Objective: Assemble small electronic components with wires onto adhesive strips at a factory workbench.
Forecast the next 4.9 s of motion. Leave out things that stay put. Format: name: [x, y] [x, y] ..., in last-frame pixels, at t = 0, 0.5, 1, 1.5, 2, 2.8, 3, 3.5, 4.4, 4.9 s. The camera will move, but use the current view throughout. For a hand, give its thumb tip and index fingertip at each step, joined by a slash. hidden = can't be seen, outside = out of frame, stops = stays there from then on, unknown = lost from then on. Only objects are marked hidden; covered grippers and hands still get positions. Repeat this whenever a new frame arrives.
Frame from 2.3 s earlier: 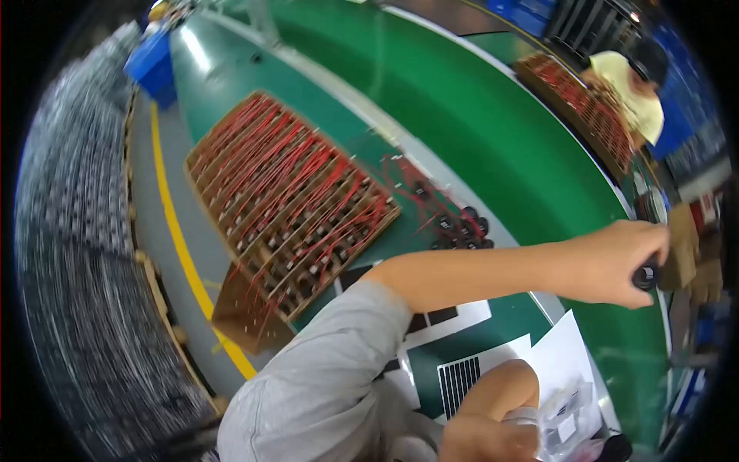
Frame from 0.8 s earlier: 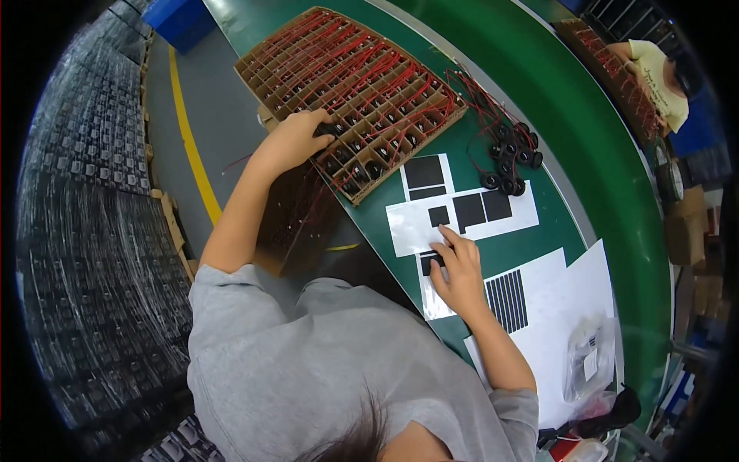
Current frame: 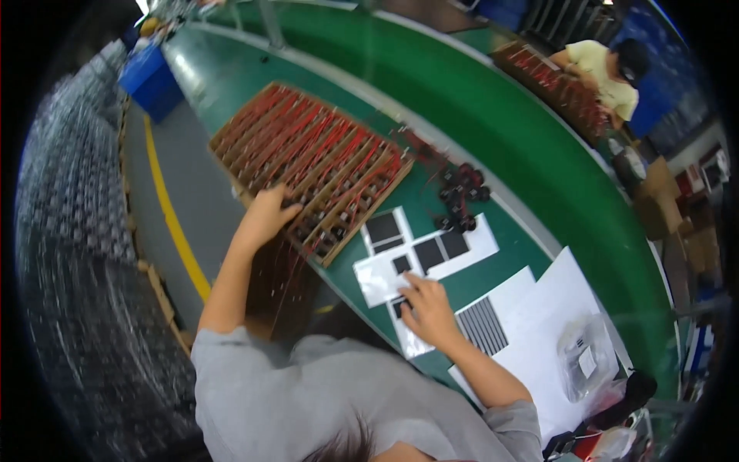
small round black speaker with red and black wires: hidden hidden [322, 210] [315, 213] [308, 216] [353, 271] [366, 286] [399, 322] [397, 293] [400, 288]
left hand: [297, 207]/[286, 196] [294, 211]/[284, 200] [329, 215]/[328, 200] [345, 221]/[334, 212] [321, 212]/[317, 209] [356, 220]/[346, 218] [335, 192]/[334, 200] [394, 326]/[409, 325] [406, 303]/[411, 277] [410, 290]/[406, 275]
right hand: [408, 307]/[404, 291] [403, 308]/[402, 292] [406, 307]/[403, 291] [404, 314]/[401, 297] [415, 307]/[408, 298] [450, 344]/[446, 339] [444, 354]/[440, 351] [449, 356]/[454, 345] [413, 325]/[435, 313] [417, 322]/[428, 318]

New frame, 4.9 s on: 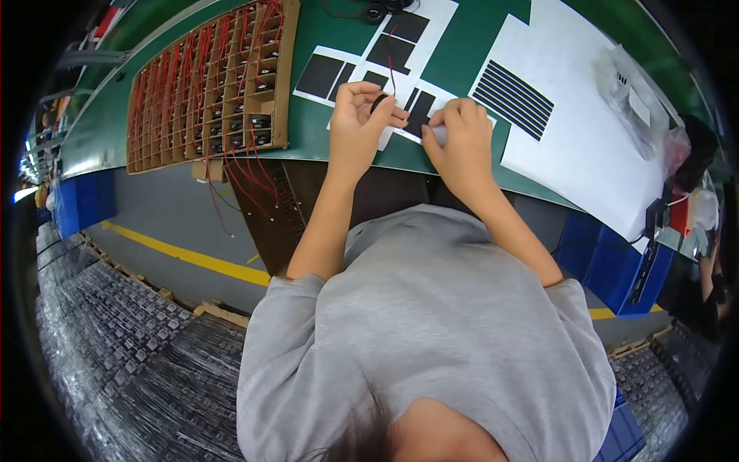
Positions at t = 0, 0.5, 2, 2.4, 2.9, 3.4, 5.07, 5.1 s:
small round black speaker with red and black wires: [380, 106] [395, 106] [397, 101] [425, 128] [433, 142] [421, 147] [470, 70] [470, 68]
left hand: [392, 101]/[376, 90] [390, 102]/[392, 83] [400, 111]/[392, 87] [426, 149]/[412, 115] [433, 164]/[421, 131] [424, 167]/[411, 134] [474, 76]/[463, 61] [476, 76]/[465, 62]
right hand: [429, 134]/[438, 120] [429, 130]/[438, 115] [447, 116]/[456, 115] [457, 124]/[446, 124] [453, 134]/[440, 134] [439, 137]/[442, 141] [482, 76]/[486, 60] [483, 77]/[487, 61]

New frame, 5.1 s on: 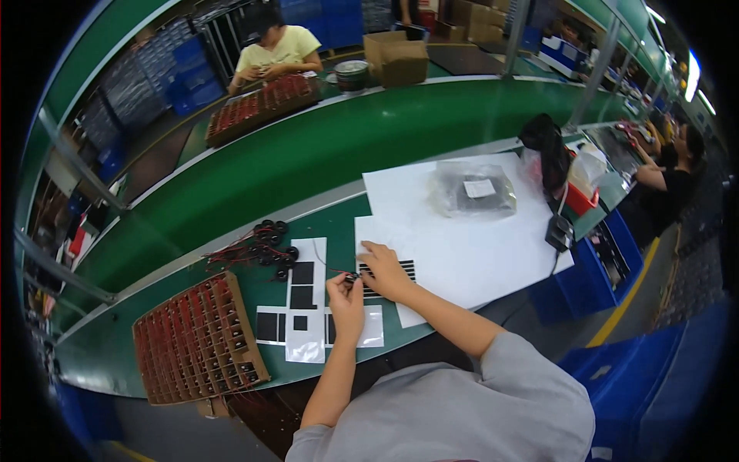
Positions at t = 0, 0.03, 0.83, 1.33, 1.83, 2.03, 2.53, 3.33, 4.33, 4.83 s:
small round black speaker with red and black wires: [351, 278] [350, 278] [353, 277] [354, 277] [357, 277] [347, 291] [352, 329] [349, 367] [290, 372] [352, 342]
thin black adhesive strip: hidden hidden [389, 260] [377, 263] [482, 224] [469, 242] [446, 247] [435, 254] [425, 266] [410, 317]
left hand: [355, 281]/[344, 275] [356, 281]/[346, 275] [361, 280]/[350, 274] [363, 278]/[351, 273] [367, 281]/[352, 272] [361, 293]/[343, 285] [365, 330]/[344, 307] [358, 368]/[349, 346] [300, 377]/[286, 359] [355, 355]/[357, 326]
right hand: [363, 274]/[359, 262] [364, 274]/[359, 262] [367, 267]/[363, 252] [379, 248]/[377, 248] [488, 209]/[489, 198] [475, 228]/[475, 215] [449, 239]/[449, 210] [435, 245]/[430, 227] [425, 271]/[420, 261] [408, 318]/[401, 314]

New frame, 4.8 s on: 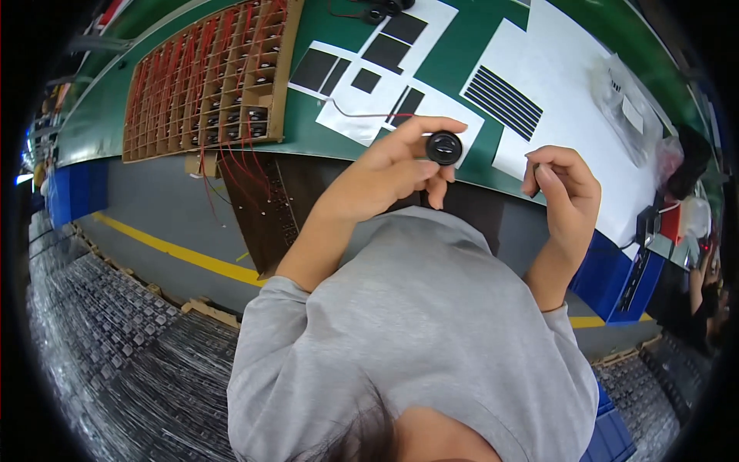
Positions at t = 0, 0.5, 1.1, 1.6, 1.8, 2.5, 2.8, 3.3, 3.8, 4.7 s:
small round black speaker with red and black wires: [443, 148] [454, 173] [464, 177] [466, 180] [463, 177] [460, 172] [447, 165] [446, 172] [433, 165] [432, 153]
thin black adhesive strip: [536, 174] [475, 195] [478, 194] [480, 203] [476, 199] [486, 168] [469, 174] [479, 181] [466, 172] [457, 162]
left hand: [439, 168]/[461, 132] [451, 186]/[468, 162] [466, 190]/[469, 165] [466, 191]/[470, 172] [464, 187]/[467, 168] [463, 189]/[464, 156] [458, 181]/[458, 148] [435, 157]/[440, 165] [424, 145]/[439, 159] [420, 126]/[439, 148]
right hand: [538, 174]/[531, 162] [490, 192]/[489, 180] [491, 186]/[490, 178] [492, 188]/[490, 182] [489, 184]/[488, 179] [474, 180]/[487, 162] [470, 187]/[478, 184] [464, 183]/[475, 185] [448, 176]/[456, 174] [444, 164]/[453, 163]

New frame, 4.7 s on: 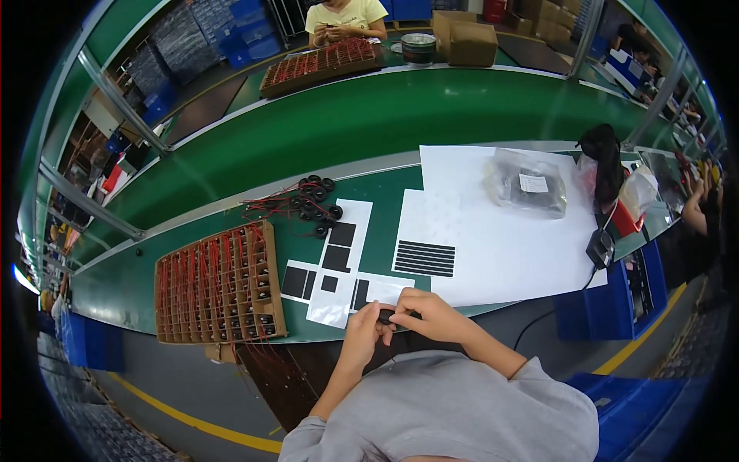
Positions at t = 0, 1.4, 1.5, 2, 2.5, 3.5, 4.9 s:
thin black adhesive strip: [406, 315] [404, 310] [403, 308] [397, 310] [399, 311] [390, 304] [396, 302]
left hand: [373, 302]/[393, 310] [375, 304]/[380, 306] [372, 302]/[380, 305] [367, 299]/[383, 306] [368, 300]/[380, 306] [379, 304]/[374, 296] [377, 298]/[378, 297]
right hand: [395, 321]/[402, 318] [393, 317]/[404, 314] [391, 316]/[402, 314] [392, 316]/[399, 316] [393, 316]/[398, 316] [388, 311]/[394, 311] [392, 305]/[395, 307]

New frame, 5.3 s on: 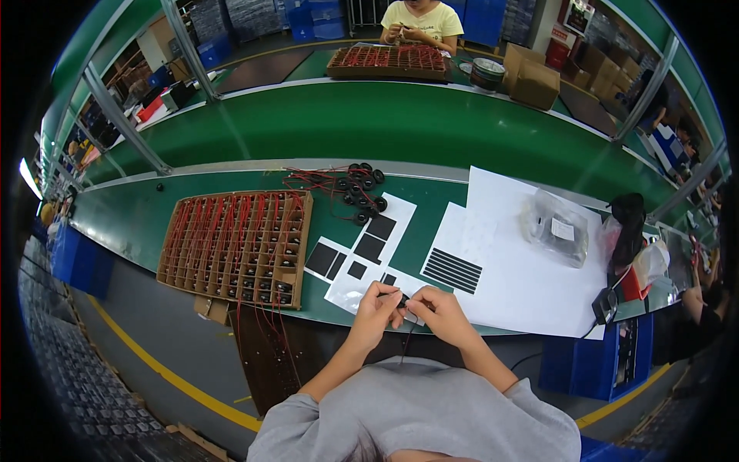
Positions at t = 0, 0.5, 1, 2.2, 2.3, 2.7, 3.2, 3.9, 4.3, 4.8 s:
small round black speaker with red and black wires: [402, 300] [413, 213] [421, 160] [429, 163] [431, 163] [437, 166] [426, 161] [428, 167] [438, 165] [440, 166]
thin black adhesive strip: [410, 301] [421, 215] [435, 177] [439, 168] [441, 166] [444, 166] [439, 169] [437, 169] [446, 169] [447, 171]
left hand: [398, 294]/[396, 293] [412, 197]/[406, 201] [427, 159]/[410, 152] [439, 161]/[422, 156] [435, 159]/[423, 157] [424, 152]/[427, 159] [432, 155]/[416, 154] [434, 165]/[422, 160] [434, 160]/[430, 155] [437, 160]/[429, 156]
right hand: [411, 304]/[413, 307] [429, 217]/[435, 220] [439, 188]/[444, 186] [443, 176]/[448, 183] [443, 173]/[447, 182] [449, 168]/[447, 179] [445, 173]/[447, 183] [443, 173]/[449, 181] [450, 173]/[454, 179] [452, 173]/[451, 179]

